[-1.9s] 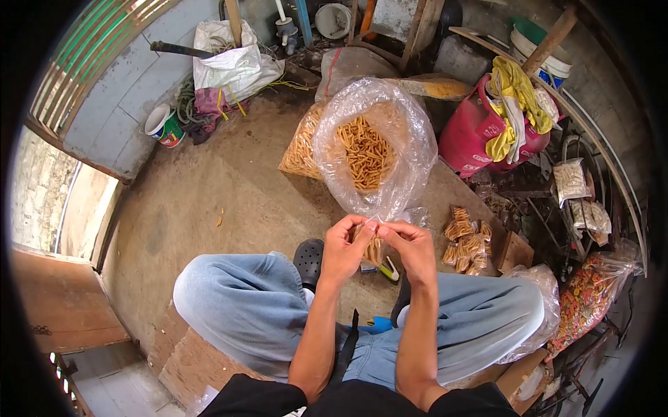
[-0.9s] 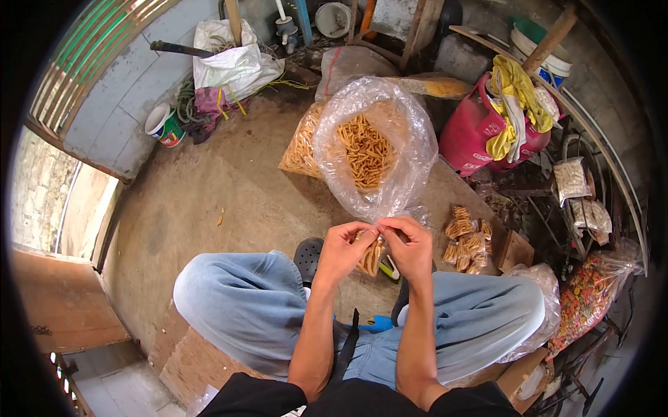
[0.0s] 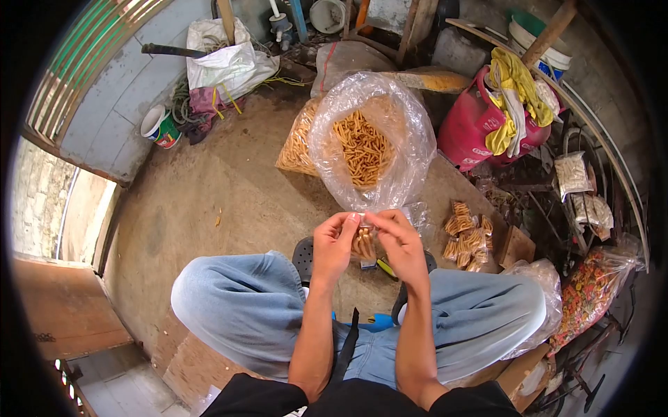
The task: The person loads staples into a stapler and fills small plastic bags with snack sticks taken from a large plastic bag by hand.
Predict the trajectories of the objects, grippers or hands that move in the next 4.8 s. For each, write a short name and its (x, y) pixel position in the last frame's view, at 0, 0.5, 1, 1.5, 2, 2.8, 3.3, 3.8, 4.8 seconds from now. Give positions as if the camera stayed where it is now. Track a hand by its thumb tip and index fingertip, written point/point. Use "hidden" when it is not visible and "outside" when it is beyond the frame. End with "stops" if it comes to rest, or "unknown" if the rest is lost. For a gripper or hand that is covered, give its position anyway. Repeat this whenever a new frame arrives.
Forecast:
small filled bag of snack sticks: (363, 241) (369, 241) (367, 248) (362, 253) (369, 243) (378, 239) (370, 241) (374, 238) (372, 217)
lime-green stapler: (386, 268) (386, 268) (386, 268) (386, 268) (386, 268) (386, 268) (386, 268) (381, 263) (423, 201)
left hand: (354, 216)/(363, 216) (365, 221)/(370, 220) (368, 226)/(373, 229) (360, 226)/(367, 229) (366, 223)/(371, 222) (372, 220)/(373, 223) (366, 222)/(367, 225) (369, 215)/(372, 217) (383, 191)/(381, 188)
right hand: (376, 237)/(365, 218) (378, 227)/(378, 218) (380, 227)/(380, 222) (383, 234)/(373, 227) (383, 230)/(381, 221) (387, 219)/(385, 220) (399, 216)/(396, 217) (382, 267)/(391, 252) (421, 204)/(417, 170)

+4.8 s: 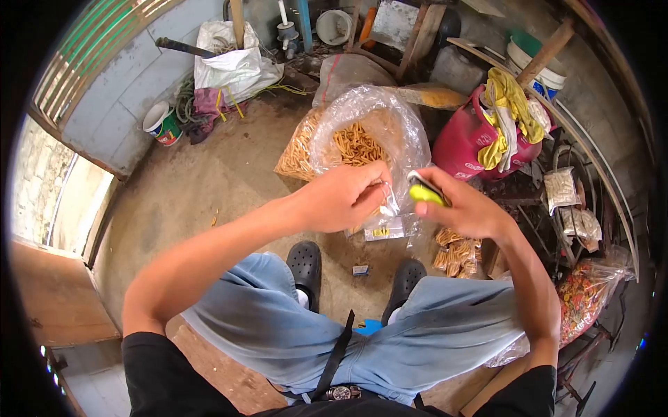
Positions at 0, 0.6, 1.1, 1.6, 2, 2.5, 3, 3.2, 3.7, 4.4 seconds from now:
small filled bag of snack sticks: (374, 216) (397, 217) (397, 217) (396, 209) (399, 206) (364, 208) (358, 206) (358, 210) (365, 195) (456, 212)
lime-green stapler: (426, 191) (430, 211) (427, 218) (424, 217) (423, 212) (432, 184) (385, 260) (368, 275) (373, 278) (373, 278)
left hand: (385, 192)/(383, 190) (394, 207)/(396, 200) (392, 216)/(399, 206) (390, 217)/(404, 200) (395, 212)/(406, 197) (380, 177)/(385, 180) (374, 184)/(370, 187) (373, 187)/(370, 187) (367, 174)/(366, 175) (366, 162)/(367, 152)
right hand: (418, 206)/(414, 176) (417, 251)/(416, 208) (413, 254)/(416, 214) (409, 253)/(413, 214) (406, 244)/(408, 209) (415, 202)/(409, 193) (382, 270)/(391, 261) (364, 281)/(376, 266) (381, 191)/(372, 207) (461, 200)/(460, 204)

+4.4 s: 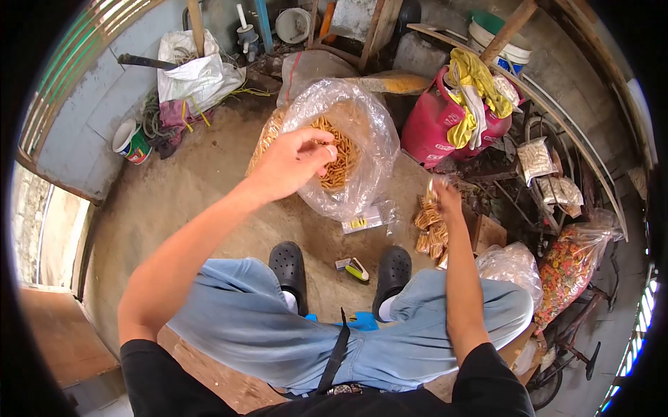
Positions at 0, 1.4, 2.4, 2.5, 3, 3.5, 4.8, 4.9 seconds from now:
small clear plastic bag: hidden hidden hidden hidden (385, 213) (404, 193) (327, 170) (325, 176)
small clear plastic bag: hidden hidden hidden hidden hidden (386, 203) (418, 155) (411, 174)
left hand: (332, 152)/(332, 143) (315, 134)/(312, 139) (341, 140)/(337, 143) (341, 141)/(338, 142) (344, 152)/(338, 145) (342, 146)/(336, 139) (354, 121)/(333, 137) (347, 125)/(332, 138)
right hand: (435, 181)/(434, 185) (367, 216)/(379, 207) (369, 213)/(370, 211) (371, 215)/(372, 213) (378, 232)/(381, 228) (399, 194)/(396, 195) (390, 148)/(383, 152) (387, 172)/(386, 175)

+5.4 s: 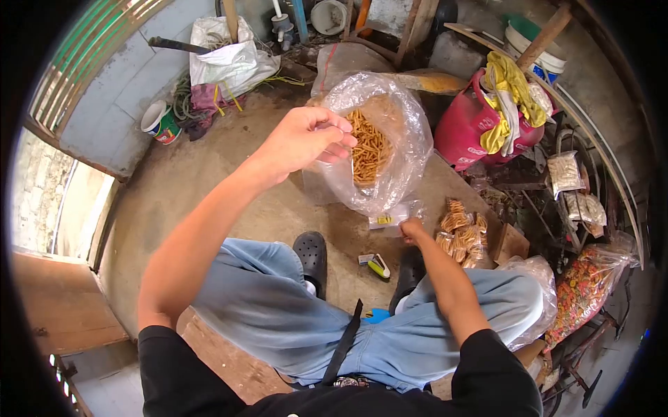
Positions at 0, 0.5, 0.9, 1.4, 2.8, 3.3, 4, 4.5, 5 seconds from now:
small clear plastic bag: (326, 173) (348, 187) (365, 170) (402, 151) (398, 157) (405, 153) (394, 162) (385, 180) (377, 147)
small clear plastic bag: (403, 222) (420, 209) stops
left hand: (345, 128)/(348, 130) (364, 143)/(361, 144) (387, 133)/(377, 136) (404, 115)/(405, 120) (397, 137)/(397, 136) (397, 138)/(403, 126) (397, 139)/(395, 142) (403, 153)/(388, 160) (363, 91)/(357, 130)
right hand: (399, 224)/(398, 227) (403, 217)/(405, 219) (418, 96)/(410, 114) (406, 140)/(396, 144) (414, 147)/(405, 135) (418, 142)/(418, 117) (416, 151)/(418, 145) (394, 184)/(382, 178) (414, 158)/(390, 138)

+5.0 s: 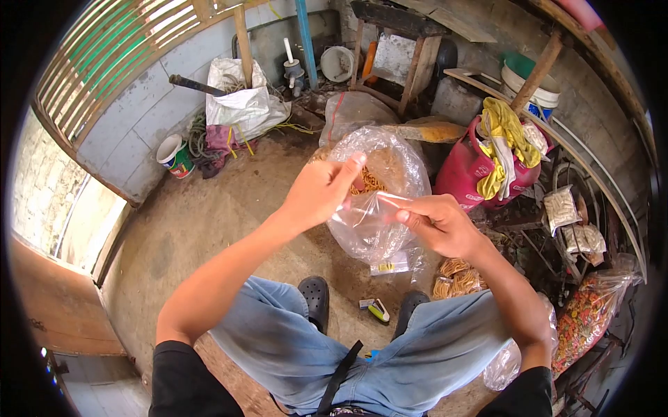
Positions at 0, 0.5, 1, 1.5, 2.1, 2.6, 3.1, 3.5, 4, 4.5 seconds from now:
small clear plastic bag: (371, 208) (382, 167) (392, 150) (356, 228) (355, 231) (356, 220) (345, 220) (331, 220) stops
left hand: (359, 159)/(356, 191) (360, 161)/(361, 167) (311, 134)/(341, 169) (333, 189)/(351, 200) (330, 212)/(347, 217) (328, 218)/(335, 211) (319, 210)/(324, 207) (307, 213)/(309, 209) stops
right hand: (402, 219)/(381, 201) (422, 181)/(408, 159) (433, 174)/(423, 151) (387, 251)/(360, 235) (371, 230)/(370, 223) (378, 211)/(380, 205) (383, 207)/(384, 199) (385, 221)/(384, 218) (358, 226)/(358, 223) (357, 227)/(360, 224)

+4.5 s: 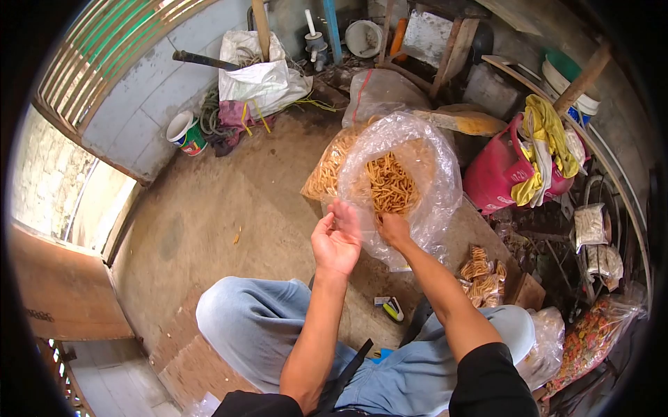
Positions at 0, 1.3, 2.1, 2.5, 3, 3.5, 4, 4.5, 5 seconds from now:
small clear plastic bag: (349, 216) (346, 217) (349, 217) (351, 217) (367, 220) (384, 219) (380, 220) (365, 226) (368, 234)
few snack sticks: hidden hidden (389, 208) (389, 183) (423, 233) (410, 239) (395, 227) (386, 232) (386, 234)
right hand: (379, 222)/(382, 218) (395, 207)/(400, 202) (394, 212)/(392, 209) (400, 192)/(405, 190) (443, 254)/(441, 258) (422, 254)/(421, 256) (411, 239)/(411, 231) (400, 250)/(399, 237) (402, 251)/(402, 238)

